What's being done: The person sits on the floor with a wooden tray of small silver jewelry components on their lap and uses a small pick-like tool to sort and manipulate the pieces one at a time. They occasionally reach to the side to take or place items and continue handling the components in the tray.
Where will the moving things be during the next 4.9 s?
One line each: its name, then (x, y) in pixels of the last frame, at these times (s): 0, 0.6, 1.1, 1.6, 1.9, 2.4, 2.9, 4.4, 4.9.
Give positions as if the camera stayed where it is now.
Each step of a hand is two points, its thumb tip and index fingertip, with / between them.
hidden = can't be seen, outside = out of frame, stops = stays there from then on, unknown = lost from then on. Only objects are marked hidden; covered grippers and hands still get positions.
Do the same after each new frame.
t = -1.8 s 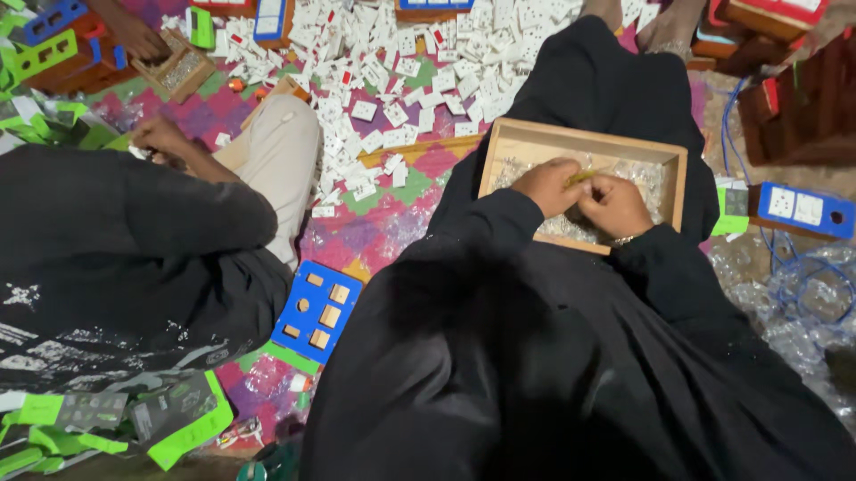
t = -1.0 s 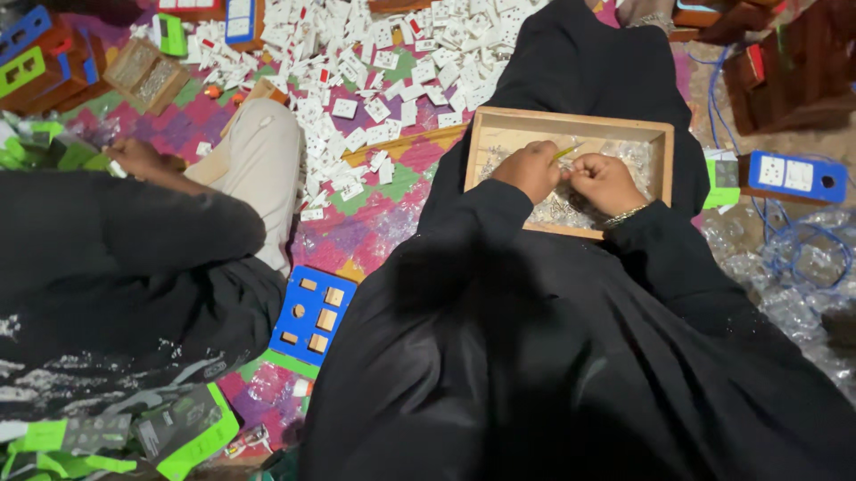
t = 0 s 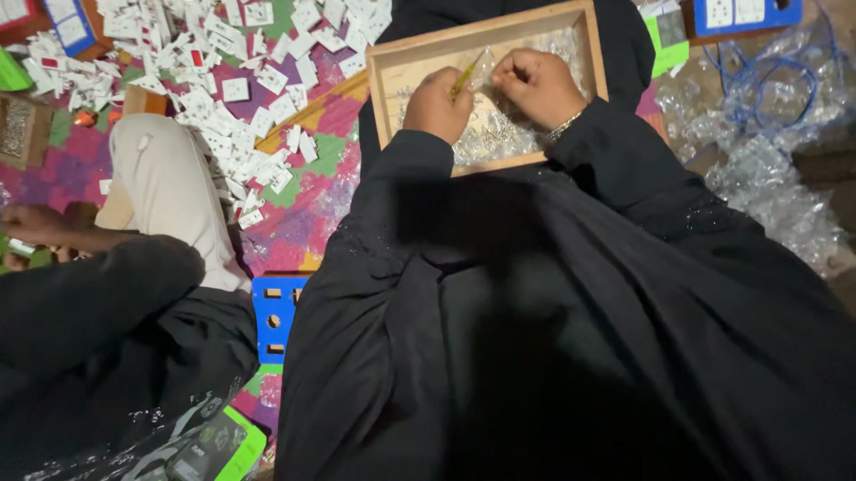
small yellow screwdriver-like pick: (464, 77) (349, 70) (413, 71) (456, 66) (455, 74) (454, 73) (456, 83) (490, 69) (490, 69)
left hand: (467, 92)/(462, 84) (359, 84)/(351, 73) (403, 90)/(407, 83) (456, 82)/(455, 76) (469, 86)/(467, 84) (471, 88)/(471, 88) (473, 90)/(464, 90) (479, 84)/(479, 69) (478, 82)/(477, 74)
right hand: (497, 79)/(498, 83) (508, 58)/(506, 51) (517, 52)/(512, 46) (500, 70)/(496, 66) (486, 81)/(484, 85) (487, 84)/(484, 81) (478, 86)/(473, 83) (507, 53)/(503, 59) (506, 48)/(506, 54)

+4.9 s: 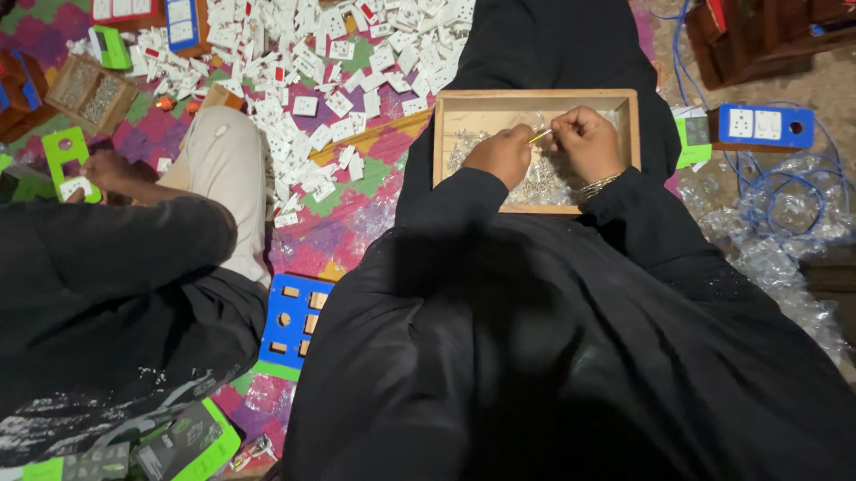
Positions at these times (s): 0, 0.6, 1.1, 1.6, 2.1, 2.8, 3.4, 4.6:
small yellow screwdriver-like pick: (539, 135) (534, 134) (533, 136) (525, 145) (512, 139) (510, 141) (437, 104) (517, 131)
left hand: (526, 144)/(526, 137) (530, 140)/(526, 136) (521, 141)/(514, 139) (533, 150)/(525, 142) (518, 151)/(515, 144) (511, 149)/(505, 145) (438, 120)/(433, 110) (521, 143)/(519, 140)
right hand: (556, 121)/(555, 126) (544, 129)/(543, 122) (542, 146)/(542, 148) (535, 155)/(548, 159) (535, 153)/(534, 156) (541, 153)/(543, 158) (560, 137)/(555, 124) (535, 149)/(533, 147)

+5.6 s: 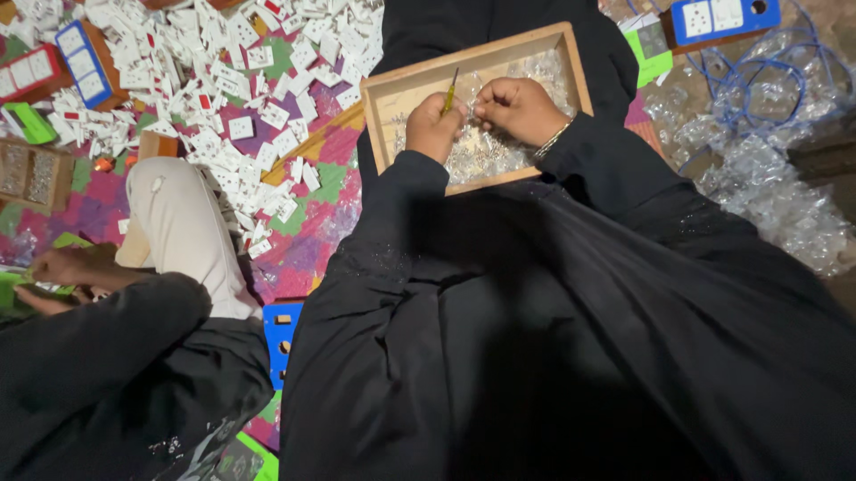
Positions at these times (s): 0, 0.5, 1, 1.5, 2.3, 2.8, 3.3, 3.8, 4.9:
small yellow screwdriver-like pick: (449, 96) (451, 101) (465, 108) (464, 99) (472, 104) (468, 99) (460, 93) (451, 101) (447, 102)
right hand: (477, 109)/(477, 112) (481, 111)/(485, 113) (478, 115)/(482, 118) (487, 97)/(484, 103) (483, 91)/(485, 89) (476, 93)/(473, 84) (470, 132)/(475, 129) (475, 111)/(482, 119) (479, 108)/(483, 108)

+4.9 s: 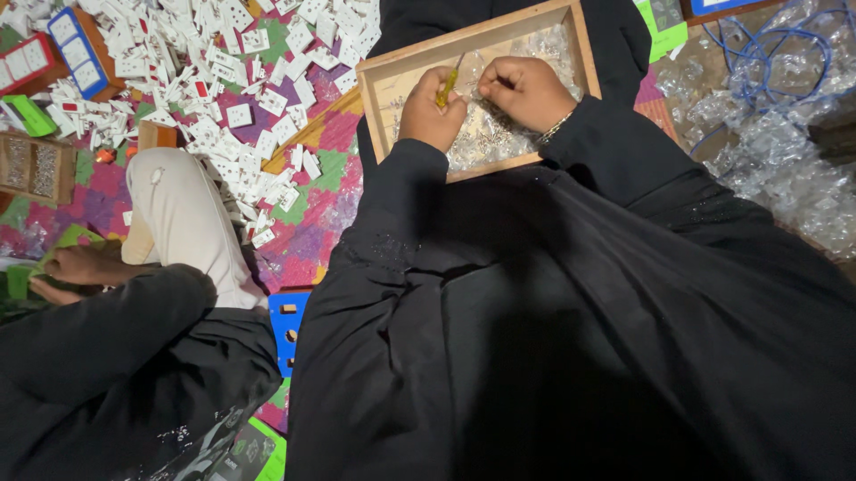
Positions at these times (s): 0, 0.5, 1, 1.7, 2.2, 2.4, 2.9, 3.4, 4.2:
small yellow screwdriver-like pick: (448, 84) (456, 90) (464, 91) (475, 92) (462, 88) (460, 88) (458, 87) (481, 100) (476, 81)
left hand: (461, 97)/(454, 82) (465, 94)/(461, 91) (304, 133)/(296, 133) (461, 100)/(464, 96) (472, 97)/(464, 94) (470, 98)/(464, 96) (466, 96)/(462, 94) (478, 107)/(471, 101) (463, 93)/(463, 85)
right hand: (482, 89)/(486, 90) (482, 90)/(483, 90) (497, 63)/(492, 48) (504, 54)/(500, 40) (484, 88)/(485, 92) (483, 87)/(485, 91) (485, 90)/(486, 93) (487, 108)/(484, 104) (493, 62)/(492, 66)

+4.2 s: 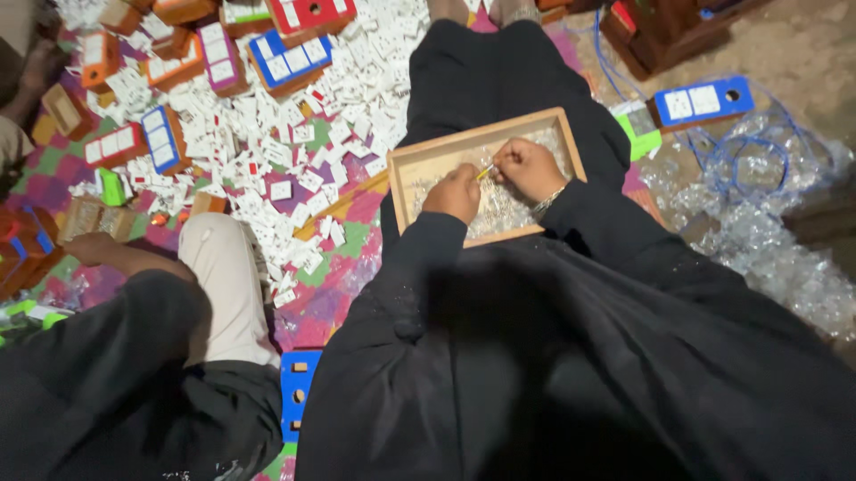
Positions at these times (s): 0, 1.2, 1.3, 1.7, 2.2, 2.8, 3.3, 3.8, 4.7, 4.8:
small yellow screwdriver-like pick: (484, 172) (484, 171) (484, 170) (484, 171) (471, 180) (472, 176) (475, 169) (470, 175) (359, 176) (346, 176)
left hand: (473, 181)/(473, 175) (478, 178)/(472, 176) (478, 179)/(471, 177) (470, 180)/(467, 180) (482, 181)/(478, 172) (478, 184)/(475, 180) (471, 179)/(466, 177) (469, 183)/(465, 178) (339, 191)/(329, 182) (350, 184)/(340, 174)
right hand: (499, 158)/(498, 161) (493, 174)/(498, 181) (492, 175)/(496, 181) (489, 188)/(497, 191) (489, 189)/(498, 190) (488, 182)/(495, 187) (494, 188)/(493, 191) (490, 177)/(496, 179) (595, 227)/(588, 226) (674, 334)/(667, 346)

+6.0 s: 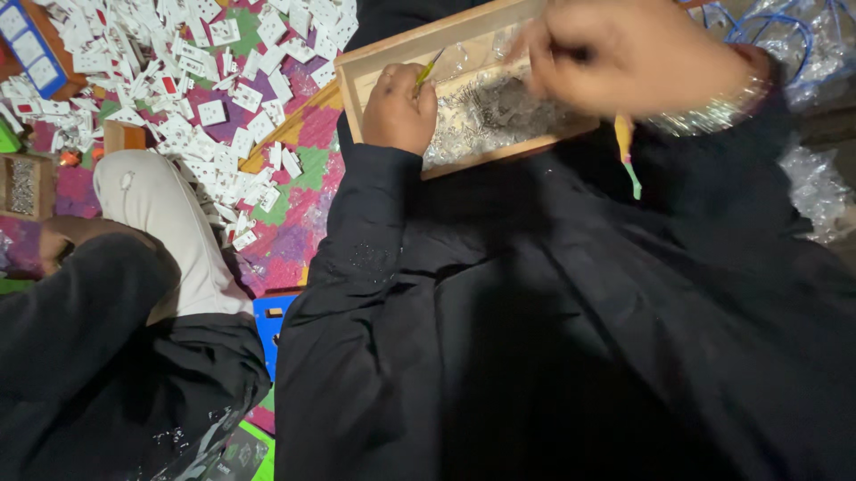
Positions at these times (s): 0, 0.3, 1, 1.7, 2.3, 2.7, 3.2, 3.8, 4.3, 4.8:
small yellow screwdriver-like pick: (425, 72) (424, 75) (437, 76) (438, 85) (438, 86) (437, 75) (462, 56) (457, 60) (460, 54) (453, 69)
left hand: (428, 85)/(422, 76) (431, 83)/(424, 75) (451, 88)/(446, 79) (451, 96)/(447, 90) (453, 86)/(447, 83) (446, 78)/(438, 71) (452, 72)/(453, 57) (450, 67)/(448, 62) (444, 66)/(435, 63) (464, 72)/(454, 73)
right hand: (548, 78)/(538, 74) (512, 50)/(505, 30) (462, 75)/(465, 81) (456, 86)/(463, 87) (452, 92)/(467, 95) (462, 82)/(461, 88) (488, 26)/(484, 33) (464, 59)/(462, 57) (471, 58)/(471, 67) (468, 85)/(471, 89)

